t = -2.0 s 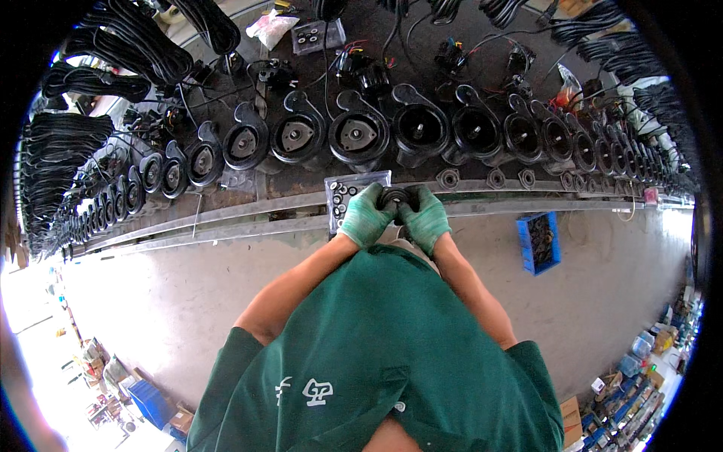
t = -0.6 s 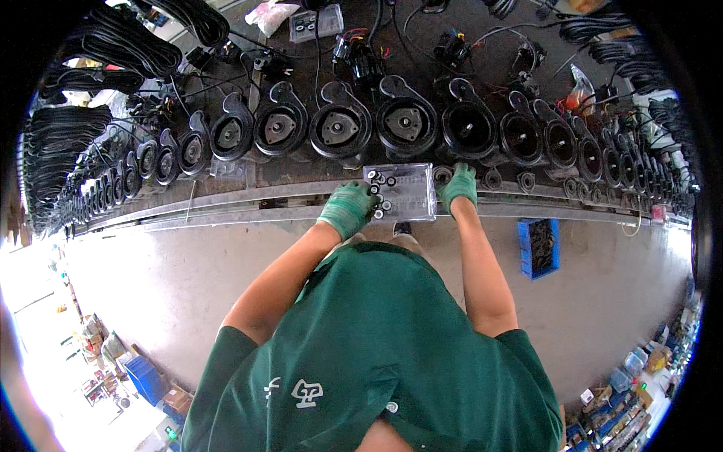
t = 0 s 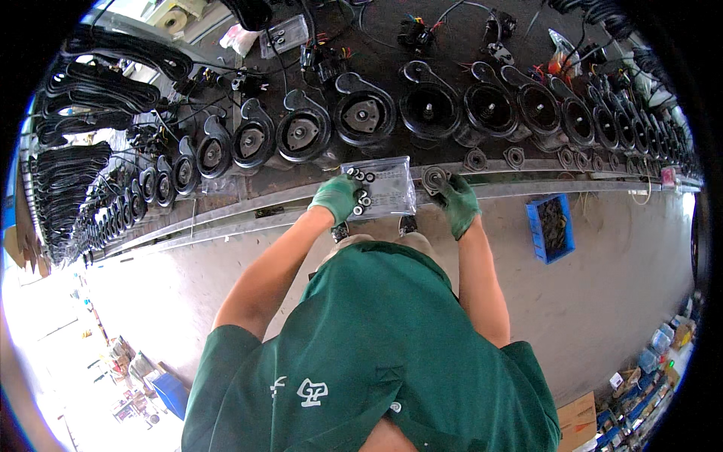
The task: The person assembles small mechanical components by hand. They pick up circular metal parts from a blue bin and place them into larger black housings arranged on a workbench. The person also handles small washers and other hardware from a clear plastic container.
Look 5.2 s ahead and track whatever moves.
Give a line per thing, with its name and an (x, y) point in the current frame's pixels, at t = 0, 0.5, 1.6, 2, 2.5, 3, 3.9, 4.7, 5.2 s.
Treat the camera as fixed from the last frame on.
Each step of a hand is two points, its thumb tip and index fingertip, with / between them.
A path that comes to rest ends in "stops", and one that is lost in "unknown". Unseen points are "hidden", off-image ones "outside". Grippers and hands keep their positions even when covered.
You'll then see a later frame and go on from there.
clear plastic tray of bearings: (378, 188) (378, 188) (378, 188) (385, 188) (429, 180) (447, 170) stops
triangular metal plate: (435, 179) (412, 183) (455, 113) (429, 102) stops
triangular metal plate: (474, 159) (474, 159) (474, 159) (474, 159) (474, 159) (473, 161) (468, 177) (464, 186) (459, 191)
small ring bearing: hidden (409, 185) (456, 117) hidden hidden hidden hidden hidden hidden
left hand: (360, 192)/(359, 189) (406, 191)/(406, 183) (364, 181)/(357, 164) (364, 196)/(352, 176) (395, 195)/(386, 174) (417, 195)/(414, 192) (453, 190)/(462, 171) (456, 187)/(456, 185) (460, 194)/(456, 188)
right hand: (438, 181)/(439, 171) (416, 193)/(418, 177) (455, 128)/(458, 110) (431, 118)/(424, 103) (479, 172)/(488, 157) (471, 164)/(476, 156) (473, 174)/(462, 170) (471, 188)/(460, 179) (464, 195)/(458, 183)

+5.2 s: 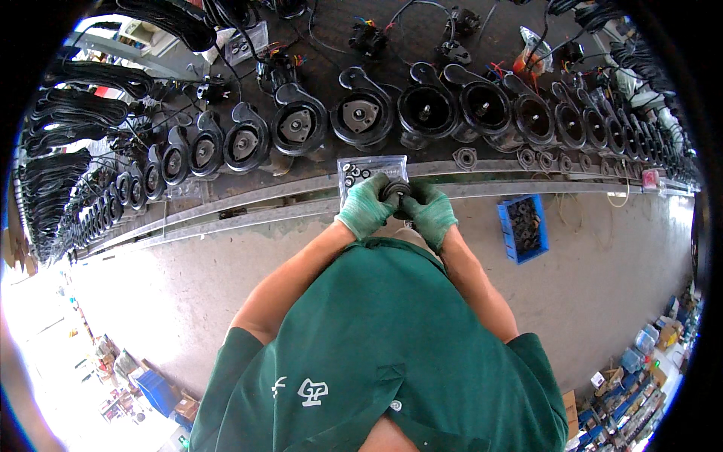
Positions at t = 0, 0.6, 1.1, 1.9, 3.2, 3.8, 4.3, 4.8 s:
clear plastic tray of bearings: (373, 176) (372, 185) (413, 177) (425, 171) (425, 171) (425, 171) (430, 174) (492, 172)
triangular metal plate: (395, 194) (427, 99) (428, 108) stops
triangular metal plate: (465, 158) (465, 158) (465, 158) (465, 159) (450, 181) (479, 149) (470, 104) (466, 106)
small ring bearing: hidden hidden hidden hidden (451, 181) (490, 154) hidden hidden
left hand: (398, 198)/(396, 191) (338, 191)/(329, 180) (381, 192)/(376, 175) (399, 183)/(398, 182) (451, 186)/(444, 174) (467, 172)/(453, 156) (401, 189)/(390, 176) (445, 185)/(445, 163)
right hand: (401, 199)/(398, 187) (435, 108)/(430, 94) (484, 156)/(486, 150) (473, 162)/(474, 153) (462, 183)/(457, 175) (499, 154)/(501, 137) (483, 123)/(481, 115) (524, 162)/(534, 152)

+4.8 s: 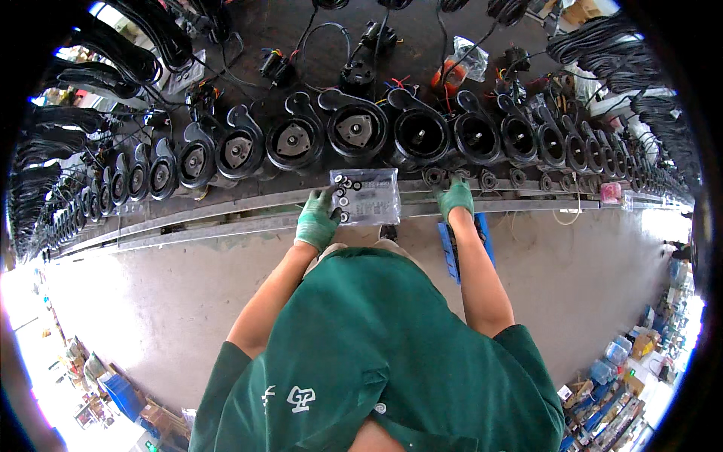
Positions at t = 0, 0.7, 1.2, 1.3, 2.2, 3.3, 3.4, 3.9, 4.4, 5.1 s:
triangular metal plate: (434, 176) (430, 176) (428, 182) (428, 185) (419, 190) (374, 205) (374, 206) (374, 208) (377, 203) (420, 133)
left hand: (337, 209)/(336, 187) (339, 213)/(341, 209) (335, 217)/(339, 209) (339, 217)/(343, 208) (341, 208)/(343, 198) (367, 204)/(370, 201) (368, 207)/(369, 202) (370, 208)/(370, 206) (374, 208)/(373, 198) (343, 211)/(336, 189)
right hand: (435, 181)/(452, 169) (421, 181)/(441, 166) (430, 187)/(435, 175) (431, 191)/(436, 179) (423, 194)/(426, 186) (383, 203)/(379, 197) (383, 205)/(379, 197) (381, 210)/(379, 198) (386, 207)/(387, 194) (423, 170)/(421, 158)

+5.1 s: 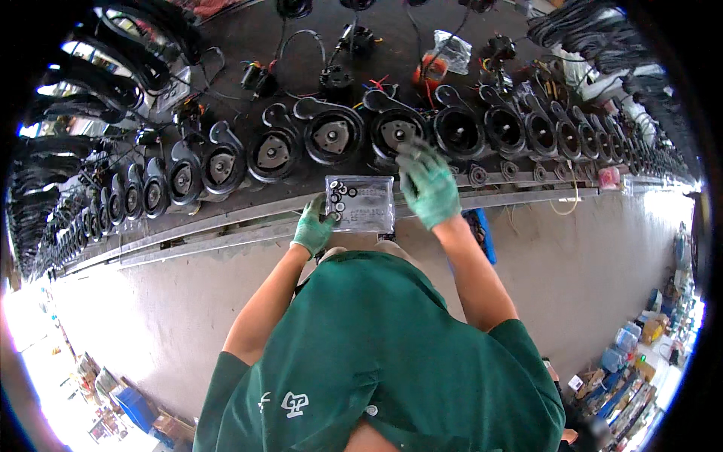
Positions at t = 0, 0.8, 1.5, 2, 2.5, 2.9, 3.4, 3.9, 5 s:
clear plastic tray of bearings: (359, 205) (386, 198) (386, 198) (386, 198) (386, 198) (386, 198) (386, 198) (384, 200) (401, 202)
triangular metal plate: (447, 176) (446, 175) (443, 195) (417, 205) (416, 221) (416, 219) (471, 156) (468, 130) (453, 176)
small ring bearing: hidden hidden hidden (416, 204) (415, 221) (432, 198) (452, 166) (473, 134) hidden
left hand: (334, 216)/(326, 195) (363, 215)/(358, 203) (369, 207)/(365, 195) (411, 217)/(416, 197) (411, 222)/(410, 220) (414, 222)/(411, 215) (390, 200)/(383, 186) (359, 209)/(346, 196) (458, 189)/(456, 169)
right hand: (406, 172)/(403, 160) (436, 181)/(460, 168) (448, 193)/(446, 187) (426, 201)/(420, 194) (424, 224)/(424, 214) (418, 225)/(418, 217) (473, 160)/(475, 147) (479, 136)/(477, 120) (465, 180)/(457, 168)

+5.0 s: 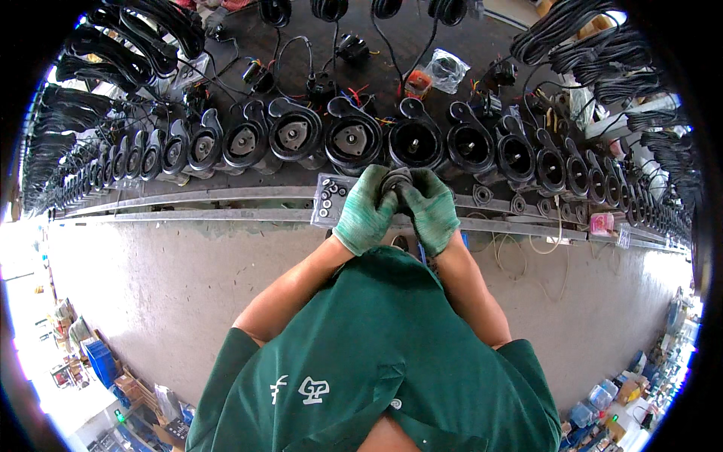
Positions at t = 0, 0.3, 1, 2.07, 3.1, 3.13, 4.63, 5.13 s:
clear plastic tray of bearings: (337, 201) (337, 201) (353, 204) (401, 192) stops
triangular metal plate: (396, 184) (401, 174) (414, 141) stops
triangular metal plate: hidden hidden hidden (439, 200) (412, 210) (413, 210) (467, 143) (471, 145)
left hand: (394, 195)/(395, 176) (395, 195)/(389, 169) (324, 208)/(319, 192) (362, 213)/(357, 203) (407, 218)/(409, 196) (408, 215)/(407, 194) (347, 207)/(348, 194) (356, 212)/(364, 203)
right hand: (401, 188)/(398, 176) (406, 177)/(407, 167) (416, 172)/(414, 160) (443, 202)/(449, 195) (418, 209)/(414, 200) (418, 210)/(414, 201) (468, 152)/(467, 142) (489, 208)/(499, 202)

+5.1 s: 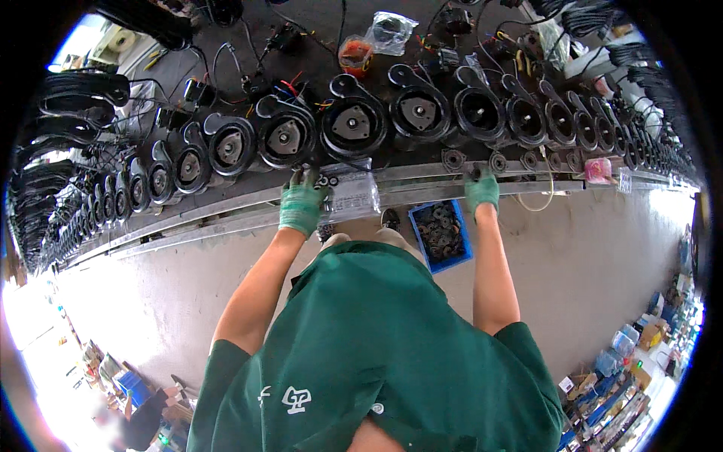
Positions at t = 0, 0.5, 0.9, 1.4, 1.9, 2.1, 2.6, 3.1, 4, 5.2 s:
clear plastic tray of bearings: (346, 190) (346, 190) (346, 190) (346, 190) (346, 190) (346, 190) (346, 190) (343, 191) (401, 202) (471, 189)
triangular metal plate: (453, 159) (450, 163) (385, 187) (367, 194) (362, 203) (363, 203) (459, 124) (477, 111) stops
triangular metal plate: (497, 162) (497, 162) (497, 162) (497, 162) (497, 162) (497, 162) (497, 162) (497, 162) (492, 161) (492, 272)
small ring bearing: hidden (326, 193) (374, 189) (368, 194) (363, 203) (363, 203) hidden hidden hidden hidden
left hand: (321, 204)/(328, 192) (331, 201)/(327, 182) (370, 200)/(371, 181) (365, 202)/(360, 173) (359, 205)/(360, 201) (360, 206)/(357, 201) (338, 188)/(336, 180) (308, 202)/(299, 183) (351, 214)/(346, 190) (429, 178)/(428, 171)
right hand: (465, 172)/(476, 163) (451, 163)/(462, 153) (393, 186)/(389, 173) (378, 195)/(373, 184) (371, 204)/(366, 195) (366, 206)/(365, 196) (459, 139)/(466, 125) (473, 123)/(475, 110) (483, 166)/(502, 156) (504, 275)/(499, 264)

